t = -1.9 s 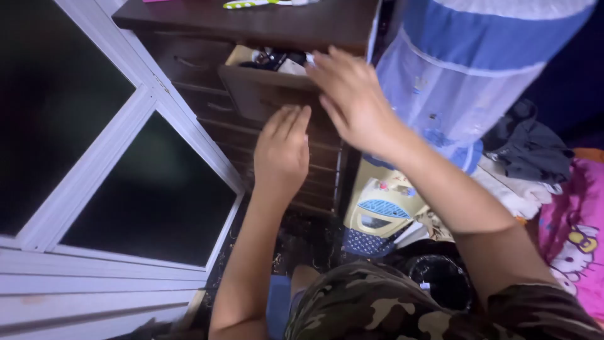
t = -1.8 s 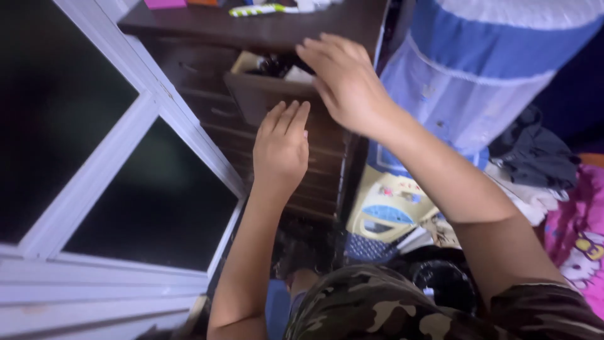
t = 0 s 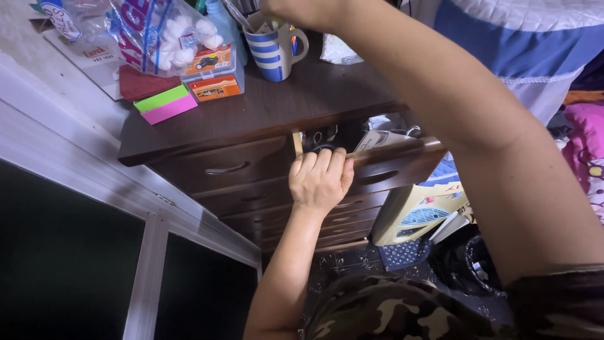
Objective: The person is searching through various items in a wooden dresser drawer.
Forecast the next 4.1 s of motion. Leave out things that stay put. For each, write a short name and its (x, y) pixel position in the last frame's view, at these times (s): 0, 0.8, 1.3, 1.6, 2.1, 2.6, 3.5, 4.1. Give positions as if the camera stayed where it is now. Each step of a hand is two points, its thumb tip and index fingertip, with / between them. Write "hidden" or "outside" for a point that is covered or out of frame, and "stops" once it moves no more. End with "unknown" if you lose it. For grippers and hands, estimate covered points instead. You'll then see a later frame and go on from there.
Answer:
wooden dresser drawer: (366, 156) (365, 157) (356, 155) (365, 152) (376, 170) (384, 184) (374, 205) (374, 205)
blue printed receipt with perforated edge: (379, 141) (379, 141) (379, 141) (379, 141) (379, 141) (379, 141) (379, 141) (394, 148)
left hand: (350, 155)/(341, 151) (350, 155)/(340, 149) (344, 152)/(334, 160) (343, 151)/(331, 165) (354, 195)/(340, 212) (372, 249)/(357, 255) (344, 262)/(338, 263) (325, 109)/(323, 106)

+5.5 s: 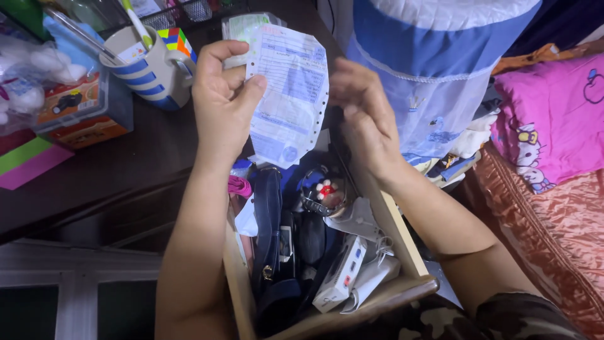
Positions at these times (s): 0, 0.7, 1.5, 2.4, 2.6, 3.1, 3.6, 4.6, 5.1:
blue printed receipt with perforated edge: (286, 94) (308, 104) (286, 85) (299, 79) (299, 73) (294, 52) (230, 48) (245, 64) (276, 58)
small plastic bag with blue flower clip: hidden hidden hidden (252, 226) (262, 182) (306, 155) (317, 93) (310, 93) (310, 93)
handwritten lined paper: hidden hidden hidden hidden hidden hidden (266, 153) (259, 150) (284, 138)
left hand: (263, 77)/(246, 50) (288, 101)/(284, 69) (231, 54)/(227, 51) (241, 69)/(254, 68) (242, 70)/(257, 66) (241, 60)/(251, 52) (191, 54)/(180, 33) (206, 62)/(205, 50) (219, 63)/(228, 57)
right hand: (342, 119)/(331, 85) (336, 76)/(341, 65) (342, 75)/(346, 82) (274, 168)/(268, 168) (295, 150)/(296, 155) (336, 97)/(339, 107) (353, 70)/(358, 69) (297, 164)/(273, 154) (332, 116)/(325, 95)

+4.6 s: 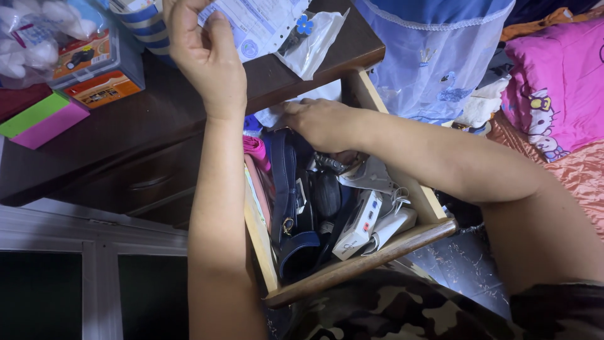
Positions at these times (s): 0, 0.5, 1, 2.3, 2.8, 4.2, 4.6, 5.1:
blue printed receipt with perforated edge: (257, 21) (288, 10) outside outside outside outside outside outside
handwritten lined paper: (271, 116) (299, 85) (299, 31) (302, 44) (295, 39) (267, 43) (307, 30) (316, 34)
left hand: (218, 16)/outside (232, 12)/(241, 3) (238, 14)/(265, 5) (255, 20)/(250, 44) (263, 19)/(255, 33) (203, 4)/(204, 15) (224, 3)/(223, 6) (247, 14)/(256, 6)
right hand: (308, 130)/(285, 121) (347, 59)/(341, 37) (342, 59)/(313, 43) (348, 37)/(373, 10) (330, 55)/(341, 36) (328, 85)/(318, 84) (345, 63)/(345, 53) (369, 14)/(368, 12)

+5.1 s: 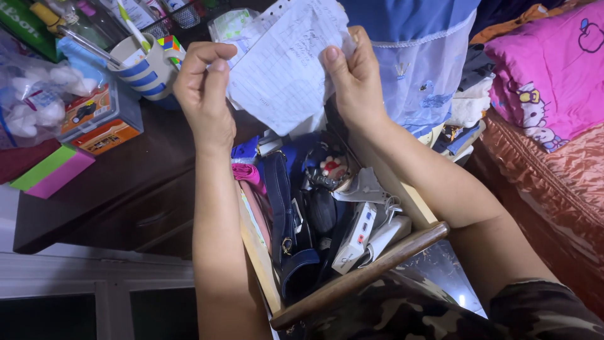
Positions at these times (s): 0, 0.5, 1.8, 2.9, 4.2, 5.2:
blue printed receipt with perforated edge: (267, 19) (246, 53) hidden hidden hidden hidden
handwritten lined paper: (286, 71) (290, 70) (250, 74) (257, 81) (260, 93) (227, 107)
left hand: (224, 63)/(230, 56) (255, 73)/(243, 62) (236, 62)/(224, 38) (218, 61)/(216, 63) (235, 82)/(238, 78) (223, 124)/(213, 117)
right hand: (330, 49)/(331, 46) (321, 53)/(330, 44) (256, 37)/(271, 4) (272, 39)/(276, 23) (262, 68)/(268, 63) (268, 98)/(262, 81)

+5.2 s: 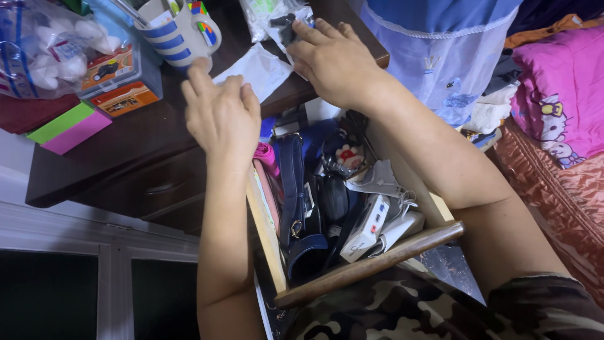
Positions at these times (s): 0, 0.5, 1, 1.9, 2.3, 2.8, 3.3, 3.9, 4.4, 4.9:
handwritten lined paper: (255, 72) (243, 66) (250, 78) (258, 74) stops
navy blue strap with metal clasp: (293, 203) (293, 203) (293, 203) (293, 203) (304, 170) (315, 127) (283, 120) (340, 60) (386, 51) (384, 81)
left hand: (248, 89)/(239, 80) (271, 101)/(261, 93) (260, 120)/(222, 83) (282, 159)/(276, 136) (324, 188)/(281, 130) (296, 167)/(291, 135) (227, 80)/(234, 69) (324, 115)/(321, 94) (315, 146)/(314, 127) (322, 148)/(330, 133)
right hand: (297, 68)/(292, 50) (272, 99)/(259, 67) (279, 103)/(265, 68) (317, 150)/(281, 141) (303, 130)/(298, 121) (356, 35)/(360, 36) (310, 137)/(289, 65) outside/(426, 32) outside/(418, 15) unknown

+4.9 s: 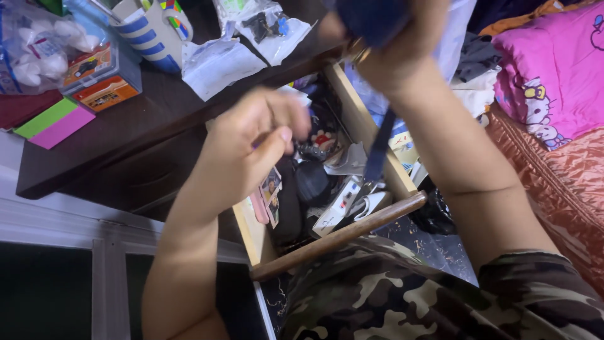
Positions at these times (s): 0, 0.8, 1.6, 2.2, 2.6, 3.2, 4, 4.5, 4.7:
navy blue strap with metal clasp: (343, 70) (338, 118) (387, 40) hidden hidden hidden hidden hidden hidden
strip of small photos: (271, 195) (271, 195) (271, 195) (271, 195) (271, 195) (271, 195) (291, 197) (282, 180) (282, 180)
dark trinket with red paw print: (323, 142) (323, 142) (323, 142) (323, 142) (323, 142) (327, 157) (337, 156) (343, 156) (343, 156)
plain white folded paper: (296, 94) (296, 94) (296, 94) (296, 94) (296, 94) (296, 94) (296, 94) (285, 104) (275, 118)
left hand: (295, 138)/(301, 124) (238, 62)/(312, 50) (274, 88)/(253, 52) (294, 114)/(304, 112) (279, 118)/(290, 113) (271, 114)/(285, 109) (271, 107)/(282, 103) (256, 102)/(264, 99) (258, 106)/(266, 101)

